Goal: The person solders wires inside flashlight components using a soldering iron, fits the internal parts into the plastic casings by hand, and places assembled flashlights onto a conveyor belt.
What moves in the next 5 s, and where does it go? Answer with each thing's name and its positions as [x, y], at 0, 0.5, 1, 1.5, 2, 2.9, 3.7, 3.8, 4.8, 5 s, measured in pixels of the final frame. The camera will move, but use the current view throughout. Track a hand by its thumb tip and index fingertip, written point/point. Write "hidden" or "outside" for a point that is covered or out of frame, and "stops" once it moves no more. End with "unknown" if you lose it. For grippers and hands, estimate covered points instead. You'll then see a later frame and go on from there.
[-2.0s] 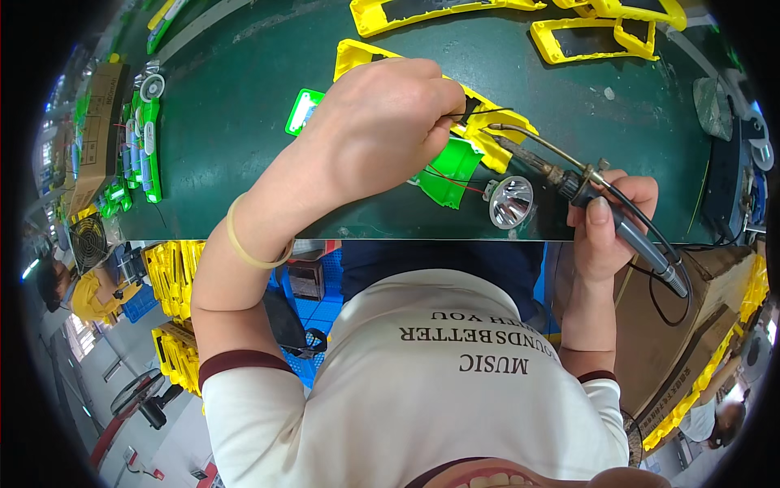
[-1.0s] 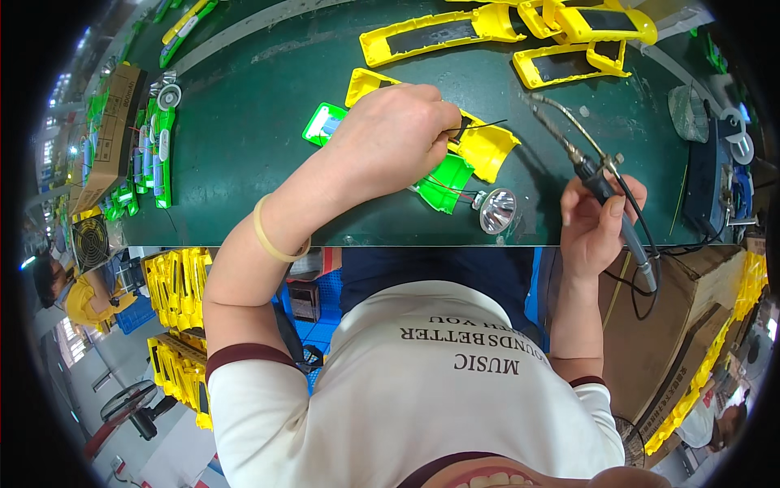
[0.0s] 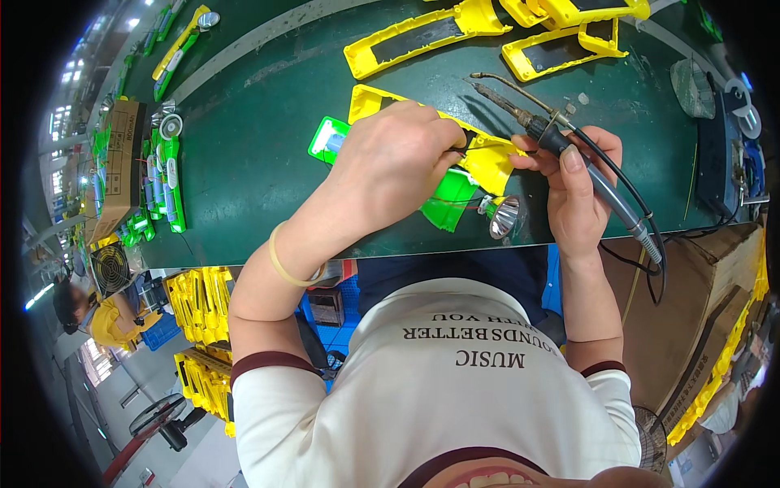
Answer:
soldering iron: [568, 151] [573, 158] [514, 158] [501, 159] [581, 130] [512, 145] [557, 86] [567, 84] [520, 103] [533, 107]
yellow casing with solar panel: [448, 132] [433, 128] [433, 128] [433, 128] [433, 128] [433, 128] [433, 128] [436, 126] outside outside
green flashlight body with reflector: [436, 195] [436, 195] [436, 195] [436, 195] [436, 195] [436, 195] [436, 195] [386, 165] outside [222, 7]
yellow casing with solar panel: [425, 38] [425, 38] [425, 38] [425, 38] [425, 38] [425, 38] [409, 62] [411, 62] [398, 69] [412, 72]
left hand: [444, 149]/[453, 141] [366, 117]/[374, 105] [366, 119]/[370, 111] [368, 120]/[369, 113] [368, 119]/[373, 111] [372, 115]/[371, 108] [372, 108]/[374, 98] [372, 103]/[375, 91] [256, 21]/[238, 1] outside
right hand: [572, 151]/[575, 134] [578, 162]/[585, 142] [487, 153]/[518, 145] [467, 156]/[500, 144] [618, 144]/[602, 119] [470, 138]/[504, 128] [575, 91]/[546, 54] [599, 107]/[563, 61] [553, 121]/[521, 88] [566, 131]/[534, 100]

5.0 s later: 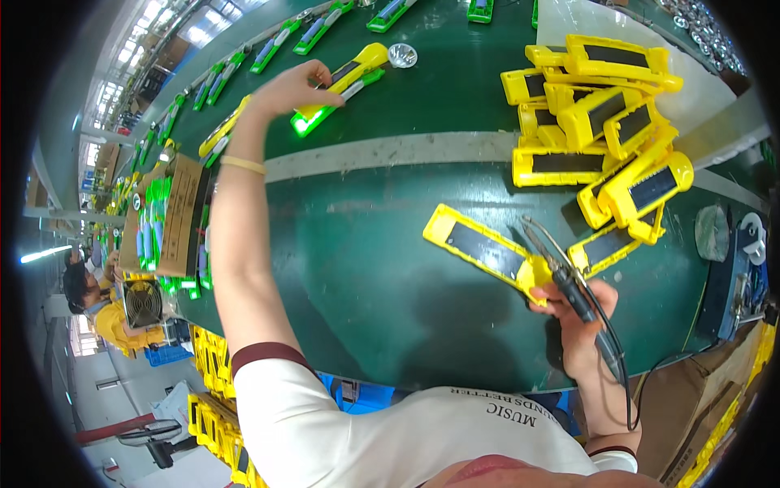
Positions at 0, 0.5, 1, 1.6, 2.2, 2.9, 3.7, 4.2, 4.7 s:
soldering iron: [576, 299] [576, 296] [587, 292] [580, 369] [575, 373] [565, 374] [571, 377] [567, 380] [562, 378]
yellow casing with solar panel: [487, 253] [483, 259] [476, 279] stops
green flashlight body with reflector: [392, 12] [383, 4] [460, 336] [490, 356] stops
left hand: [339, 92]/[322, 78] [386, 17]/outside [408, 323]/[406, 274] [474, 350]/[483, 346] [464, 342]/[467, 336] [459, 339]/[463, 336] [442, 358]/[435, 347] [454, 348]/[473, 344] [452, 349]/[472, 343]
right hand: [596, 330]/[578, 284] [599, 330]/[583, 286] [613, 308]/[589, 268] [584, 377]/[593, 356] [569, 377]/[586, 360] [550, 375]/[573, 361] [563, 383]/[579, 364] [562, 382]/[579, 368] [545, 379]/[569, 367]

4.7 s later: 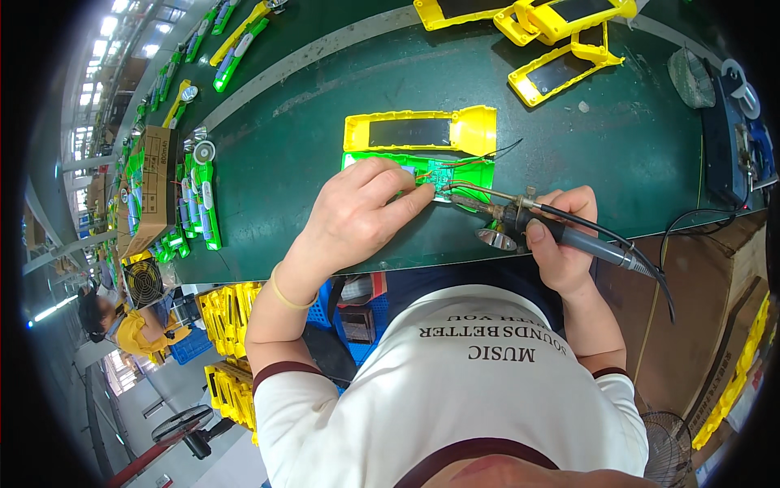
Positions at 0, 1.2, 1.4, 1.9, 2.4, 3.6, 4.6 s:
soldering iron: [548, 227] [610, 200] [601, 207] [612, 205] [616, 207] [589, 171] [566, 155]
yellow casing with solar panel: [419, 132] [419, 132] [419, 132] [419, 132] [419, 132] [419, 132] [454, 160]
left hand: [406, 205]/[424, 191] [459, 152]/[452, 141] [463, 174]/[456, 169] [451, 157]/[447, 149] [433, 152]/[430, 145] [438, 168]/[437, 165] [453, 177]/[455, 169]
right hand: [526, 229]/[554, 214] [623, 203]/[622, 190] [609, 206]/[611, 196] [617, 199]/[617, 192] [619, 201]/[621, 190] [571, 167]/[587, 156] [554, 141]/[554, 128]

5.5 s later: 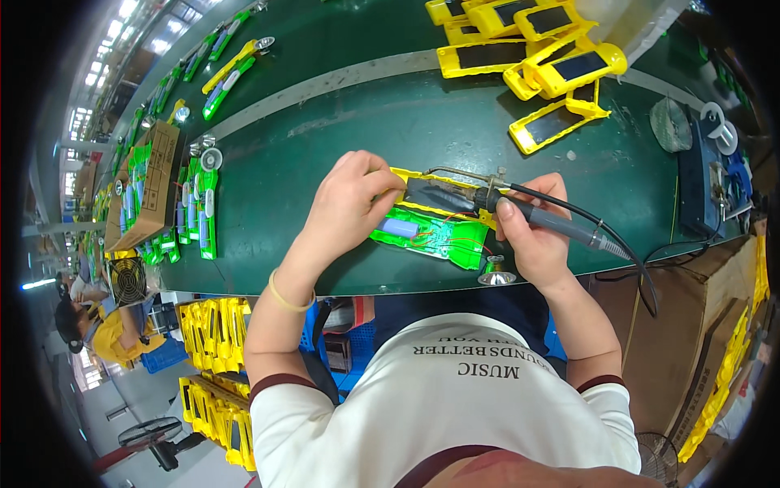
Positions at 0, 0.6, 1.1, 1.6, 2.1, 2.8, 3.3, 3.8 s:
soldering iron: [524, 211] [499, 215] [558, 161] [607, 185] [597, 203] [592, 211] [610, 220] [629, 227]
yellow casing with solar panel: [439, 195] [439, 195] [439, 195] [439, 195] [447, 231] [326, 31] stops
green flashlight body with reflector: [422, 233] [422, 233] [422, 233] [422, 233] [425, 251] [297, 63] stops
yellow casing with solar panel: [553, 124] [553, 124] [555, 124] [511, 164] [506, 170] [513, 129] stops
green flashlight body with reflector: hidden hidden hidden hidden hidden outside outside [476, 171]
left hand: [391, 194]/[396, 187] [391, 201]/[393, 195] [389, 200]/[392, 195] [391, 200]/[392, 194] [395, 252]/[407, 213] [338, 15]/[326, 16] outside [434, 166]/[464, 136]
right hand: [500, 208]/[522, 198] [472, 212]/[495, 206] [548, 166]/[556, 141] [619, 218]/[621, 174] [607, 228]/[602, 183] [603, 233]/[598, 201] [608, 231]/[607, 204] [642, 231]/[636, 206]

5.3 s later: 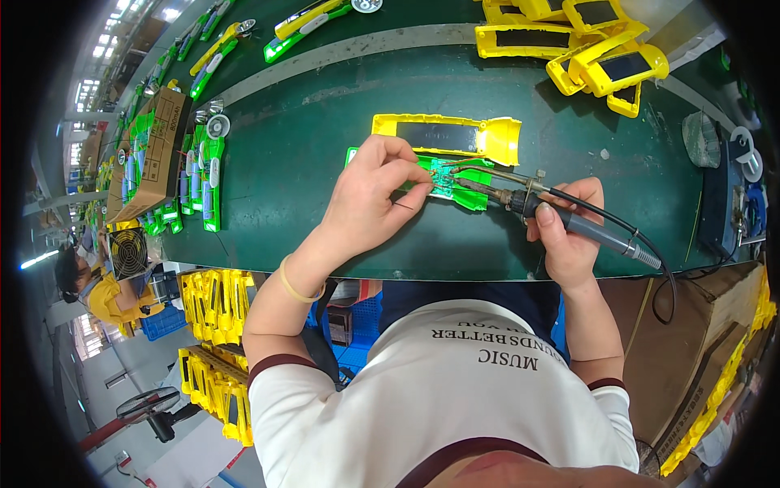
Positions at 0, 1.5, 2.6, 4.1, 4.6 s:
soldering iron: [555, 212] [562, 220] [551, 223] [606, 214] [585, 198]
left hand: [420, 191]/[421, 182] [389, 215]/[372, 197] [408, 196]/[423, 190] [456, 150]/[452, 145] [453, 168]/[454, 164]
right hand: [536, 208]/[559, 200] [550, 217]/[569, 206] [535, 220]/[557, 208] [608, 205]/[610, 201] [561, 189]/[577, 185]

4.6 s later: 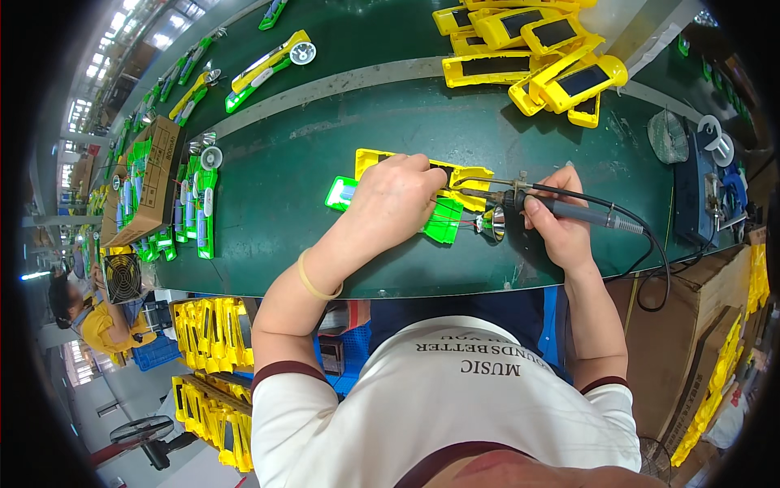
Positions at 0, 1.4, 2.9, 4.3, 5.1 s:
soldering iron: [551, 207] [545, 198] [496, 204] [665, 113] [651, 246]
yellow casing with solar panel: [433, 174] [451, 198] [434, 193] stops
yellow casing with solar panel: [584, 82] [584, 82] [584, 82] [584, 82] [595, 70]
left hand: [427, 192]/[428, 189] [450, 221]/[454, 210] [385, 186]/[386, 182] [380, 185]/[381, 181] [568, 81]/[561, 66]
right hand: [527, 202]/[543, 197] [536, 189]/[542, 187] [466, 204]/[487, 196] [675, 109]/[664, 90] [664, 254]/[660, 231]

